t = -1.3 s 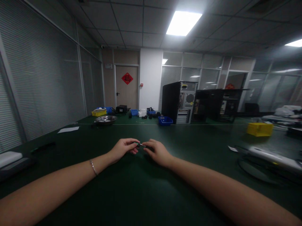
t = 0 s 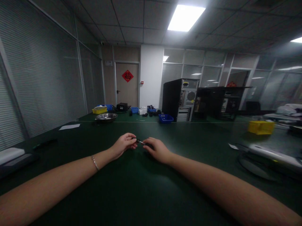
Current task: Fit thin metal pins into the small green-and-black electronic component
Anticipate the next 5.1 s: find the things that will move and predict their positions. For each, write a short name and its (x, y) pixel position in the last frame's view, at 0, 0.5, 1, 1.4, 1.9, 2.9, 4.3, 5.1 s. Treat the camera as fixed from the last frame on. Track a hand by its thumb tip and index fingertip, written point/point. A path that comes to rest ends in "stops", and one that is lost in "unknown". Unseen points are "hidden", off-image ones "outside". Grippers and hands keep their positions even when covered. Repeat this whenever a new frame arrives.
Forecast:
small green-and-black electronic component: (135, 141) (136, 141) (136, 142) (136, 143) (136, 141) (137, 142) (140, 154) (139, 149)
left hand: (137, 141)/(136, 138) (138, 143)/(134, 139) (138, 145)/(136, 138) (138, 146)/(137, 139) (137, 143)/(138, 137) (139, 145)/(142, 141) (143, 151)/(145, 153) (141, 155)/(141, 146)
right hand: (145, 148)/(141, 145) (144, 148)/(142, 143) (144, 150)/(141, 145) (144, 151)/(140, 147) (144, 149)/(139, 142) (146, 148)/(141, 144) (146, 145)/(144, 144) (144, 160)/(144, 148)

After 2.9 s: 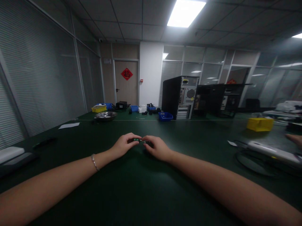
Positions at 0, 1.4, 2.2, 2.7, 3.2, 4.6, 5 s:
small green-and-black electronic component: (137, 140) (140, 151) (138, 146) stops
left hand: (139, 143)/(142, 139) (143, 148)/(145, 151) (141, 152)/(141, 143) (140, 144)/(140, 139) (141, 151)/(141, 140) (143, 153)/(145, 142) (143, 146)/(145, 141)
right hand: (146, 146)/(141, 141) (145, 143)/(143, 141) (144, 157)/(144, 145) (145, 156)/(143, 147) (146, 146)/(146, 140) (144, 149)/(146, 145) (145, 148)/(146, 145)

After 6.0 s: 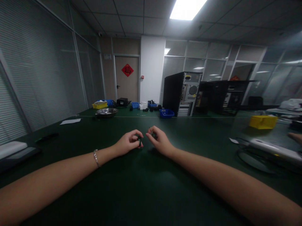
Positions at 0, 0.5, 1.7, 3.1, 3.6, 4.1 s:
left hand: (141, 144)/(143, 138) (140, 137)/(143, 137) (141, 136)/(142, 135) (142, 142)/(144, 138) stops
right hand: (148, 135)/(148, 135) (144, 139)/(145, 141) stops

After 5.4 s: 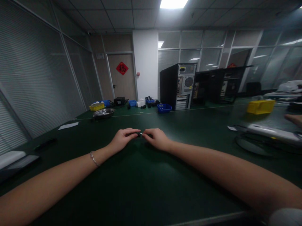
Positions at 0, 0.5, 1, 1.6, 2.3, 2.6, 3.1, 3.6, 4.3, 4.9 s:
small green-and-black electronic component: (139, 135) (138, 134) (138, 135) (135, 135) (137, 134) (136, 134) (137, 134) (138, 135) (138, 138) (140, 142)
left hand: (137, 135)/(141, 131) (137, 134)/(140, 130) (138, 135)/(141, 132) (135, 133)/(139, 130) (137, 135)/(138, 131) (137, 134)/(137, 130) (138, 136)/(139, 132) (138, 136)/(139, 131) (137, 136)/(140, 136) (140, 141)/(144, 142)
right hand: (143, 136)/(143, 138) (143, 135)/(143, 137) (141, 140)/(138, 141) (142, 139)/(137, 135) (142, 138)/(139, 135) (143, 136)/(142, 137) (143, 136)/(142, 138) (143, 136)/(142, 138) (144, 134)/(142, 136) (143, 135)/(143, 138)

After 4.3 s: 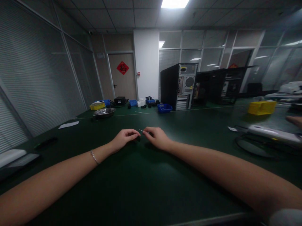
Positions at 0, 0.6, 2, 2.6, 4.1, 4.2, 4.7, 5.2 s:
left hand: (138, 135)/(140, 135) (141, 140)/(144, 141) (139, 141)/(141, 133) (139, 140)/(141, 131) (140, 140)/(142, 134) (140, 140)/(142, 134) (139, 141)/(143, 135) (139, 136)/(142, 129)
right hand: (144, 133)/(143, 135) (144, 134)/(144, 138) (144, 147)/(144, 140) (145, 146)/(144, 140) (143, 142)/(145, 139) (143, 141)/(145, 139) (143, 139)/(146, 138) (143, 135)/(143, 138)

